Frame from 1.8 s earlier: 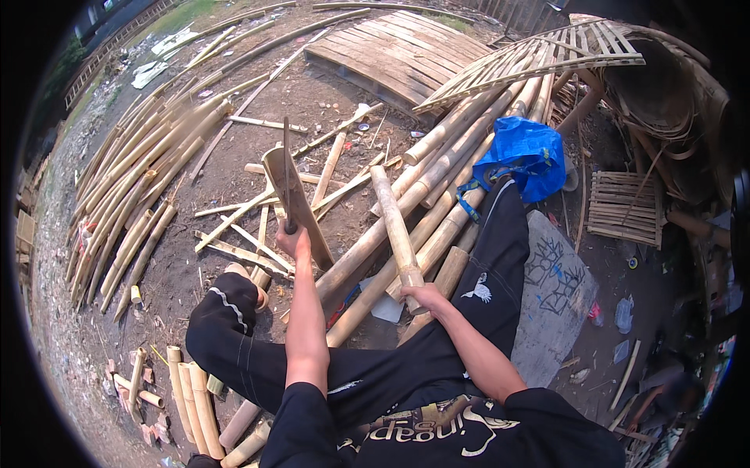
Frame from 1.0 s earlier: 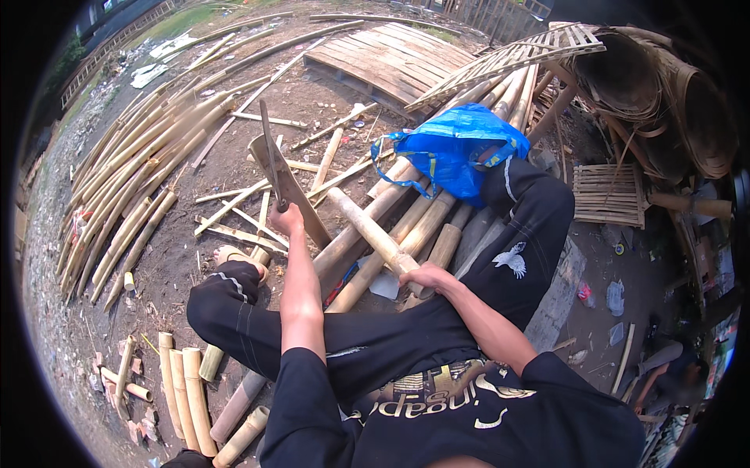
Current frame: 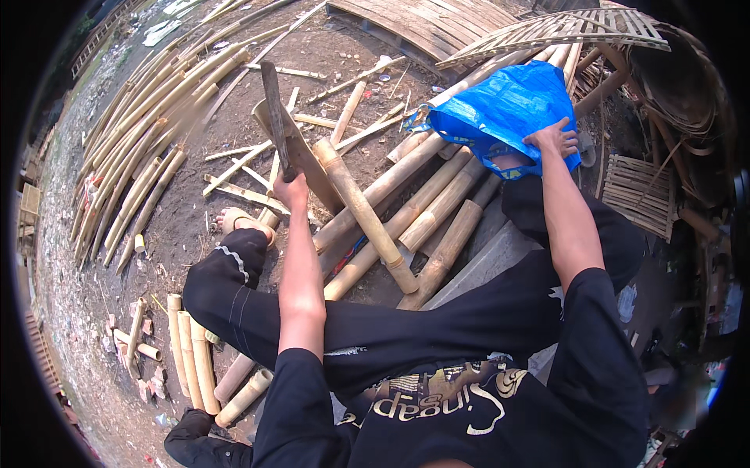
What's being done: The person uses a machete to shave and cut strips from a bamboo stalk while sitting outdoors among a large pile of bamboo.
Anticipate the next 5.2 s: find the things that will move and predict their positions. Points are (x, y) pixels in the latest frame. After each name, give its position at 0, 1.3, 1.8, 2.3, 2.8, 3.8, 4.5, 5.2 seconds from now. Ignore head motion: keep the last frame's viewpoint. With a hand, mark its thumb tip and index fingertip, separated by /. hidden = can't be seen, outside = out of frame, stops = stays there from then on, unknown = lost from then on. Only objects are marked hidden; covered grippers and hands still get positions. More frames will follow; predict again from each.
machete: (278, 121) outside (188, 22) (149, 33) (192, 19) (185, 27) (117, 35) (135, 14)
split half bamboo stalk: (302, 158) (267, 61) (279, 81) (261, 96) (292, 82) (287, 80) (253, 69) (254, 54)
blue plastic bag: (506, 115) (262, 162) (275, 178) (269, 196) (276, 184) (314, 182) (299, 197) (294, 199)
left hand: (299, 167)/(296, 174) (235, 58)/(232, 47) (244, 72)/(240, 69) (224, 86)/(214, 77) (258, 62)/(249, 59) (254, 64)/(243, 72) (222, 45)/(200, 59) (213, 41)/(201, 41)
right hand: (536, 140)/(569, 124) (289, 182)/(292, 176) (314, 174)/(316, 177) (315, 182)/(320, 187) (312, 160)/(313, 153) (336, 206)/(335, 173) (295, 257)/(290, 251) (311, 284)/(318, 273)

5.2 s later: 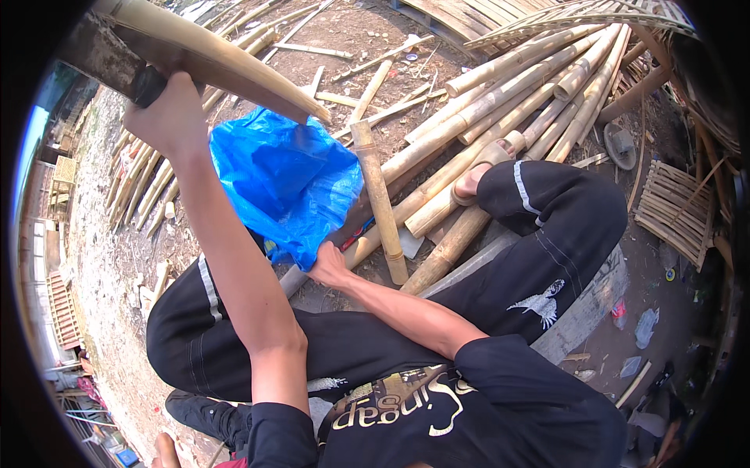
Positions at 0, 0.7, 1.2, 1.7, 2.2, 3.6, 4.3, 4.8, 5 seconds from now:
machete: (108, 58) (103, 23) (164, 20) (225, 60) (298, 91) (353, 93) (342, 66) (326, 64) (335, 62)
split half bamboo stalk: (217, 61) (224, 48) (244, 53) (291, 81) (331, 118) (342, 109) (345, 101) stops
short round bamboo club: (380, 201) (380, 201) (380, 201) (405, 197) (429, 172) (405, 177) (381, 103) stops
blue plastic bag: (285, 181) (269, 191) (284, 201) (255, 181) stops
left hand: (175, 61)/(170, 59) (150, 26)/(143, 26) (199, 35)/(199, 34) (279, 87)/(276, 83) (331, 127)/(329, 131) (341, 129)/(336, 129) (331, 118)/(323, 137) (330, 115)/(316, 146) (332, 121)/(317, 149)
right hand: (308, 260)/(318, 250) (295, 251)/(286, 248) (315, 227)/(326, 206) (390, 211)/(408, 212) (424, 170)/(428, 176) (407, 219)/(433, 210) (352, 104)/(350, 94) stops

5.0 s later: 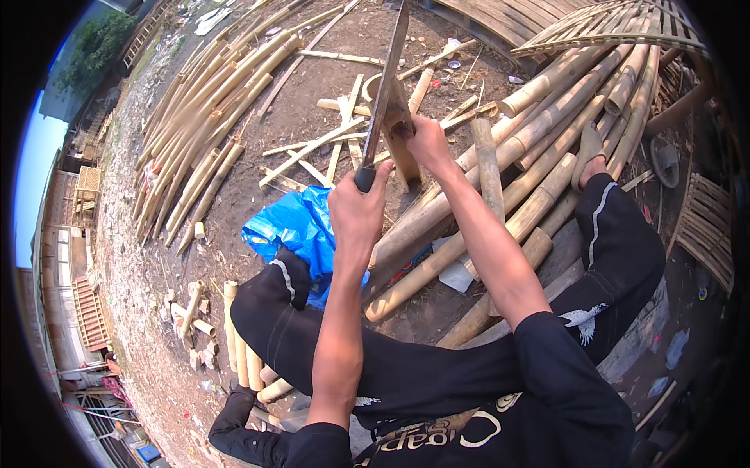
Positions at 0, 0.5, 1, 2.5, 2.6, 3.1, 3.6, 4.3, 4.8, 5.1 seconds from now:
machete: (386, 88) (389, 94) (381, 99) (400, 93) (400, 92) (401, 96) (399, 101) (381, 100) (378, 112) (376, 113)
left hand: (388, 164)/(370, 197) (398, 165)/(384, 194) (395, 163)/(383, 197) (404, 166)/(391, 197) (405, 165)/(392, 197) (407, 167)/(391, 192) (393, 173)/(382, 199) (377, 169)/(358, 188) (386, 170)/(374, 191) (389, 167)/(380, 190)
right hand: (405, 131)/(398, 119) (409, 133)/(400, 121) (407, 134)/(398, 122) (418, 136)/(406, 125) (418, 136)/(407, 125) (417, 135)/(407, 125) (439, 159)/(475, 131) (394, 112)/(416, 74) (389, 89)/(388, 85) (385, 89)/(388, 89)

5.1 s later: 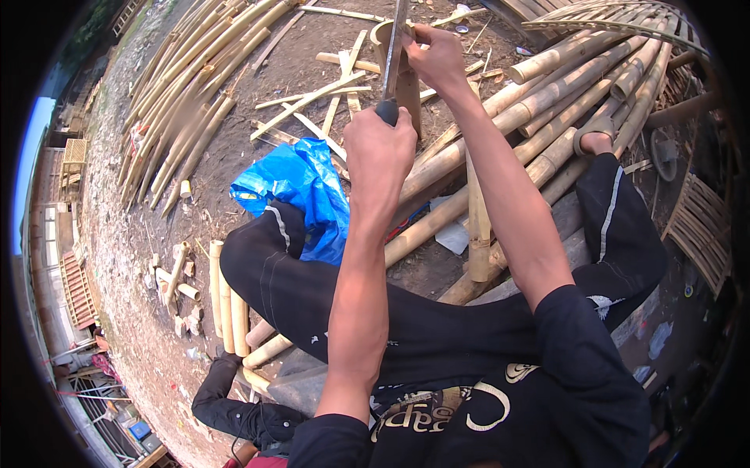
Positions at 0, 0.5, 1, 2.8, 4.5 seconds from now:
machete: (395, 53) (395, 56) (396, 47) (377, 80) (363, 91)
split half bamboo stalk: (405, 82) (404, 81) (404, 78) (387, 91) (370, 104)
short round bamboo club: (478, 199) (478, 199) (478, 179) (562, 7) (544, 26)
left hand: (404, 108)/(391, 133) (404, 110)/(394, 131) (393, 111)/(375, 133) (348, 153)/(332, 157) (328, 164)/(321, 163)
right hand: (402, 34)/(404, 35) (401, 37)/(403, 37) (464, 176)/(506, 163) (555, 35)/(568, 38) (553, 40)/(564, 33)

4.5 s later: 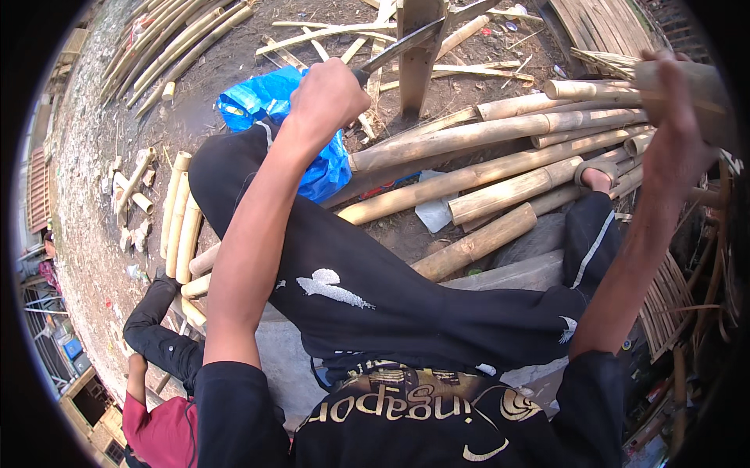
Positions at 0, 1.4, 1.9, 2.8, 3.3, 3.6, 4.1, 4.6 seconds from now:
machete: (416, 37) (470, 17) (495, 65) (444, 56) (446, 69) (447, 53) (446, 77) (434, 98)
split half bamboo stalk: (417, 53) (468, 40) (509, 55) (451, 37) (465, 39) (446, 42) (458, 43) (495, 60)
short round bamboo club: (691, 99) hidden (691, 93) hidden (555, 68) (665, 91) (614, 58) (486, 138)
thin bamboo strip: hidden hidden hidden (491, 44) (496, 40) (476, 27) (491, 45) hidden
left hand: (348, 96)/(338, 93) (405, 28)/(394, 22) (436, 77)/(427, 72) (387, 81)/(379, 82) (396, 94)/(390, 92) (398, 92)/(391, 91) (403, 110)/(397, 106) (404, 111)/(404, 110)

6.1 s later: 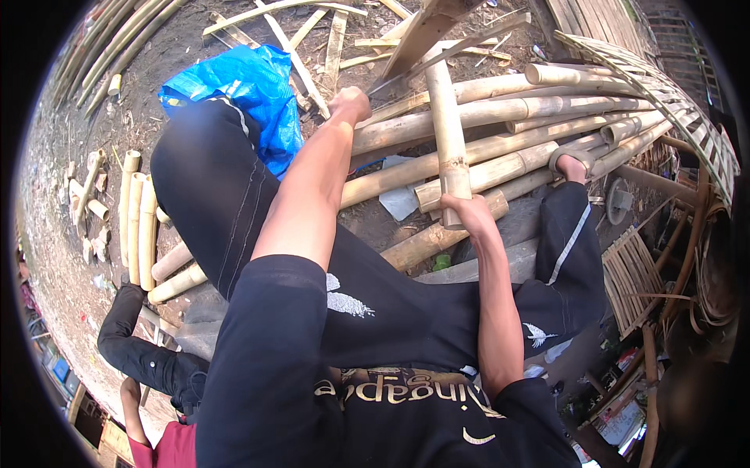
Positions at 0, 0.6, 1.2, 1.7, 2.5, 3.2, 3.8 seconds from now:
machete: (404, 73) (402, 73) (399, 76) (402, 79) (394, 53) (325, 6) outside
split half bamboo stalk: (424, 33) (433, 14) (438, 7) (439, 21) (443, 4) (445, 8) (446, 15)
short round bamboo club: (446, 135) (560, 61) (492, 111) (460, 141) (592, 229) stops
thin bamboo strip: (471, 41) (458, 42) (472, 45) (465, 53) outside (513, 48) (513, 48)
left hand: (362, 113)/(357, 107) (357, 109)/(353, 110) (355, 116)/(350, 114) (359, 122)/(352, 115) (337, 67)/(332, 61) (215, 149)/(198, 160) (381, 66)/(353, 85)
right hand: (443, 203)/(448, 204) (491, 201)/(500, 202) (469, 219)/(474, 224) (473, 222)/(506, 206) outside outside outside

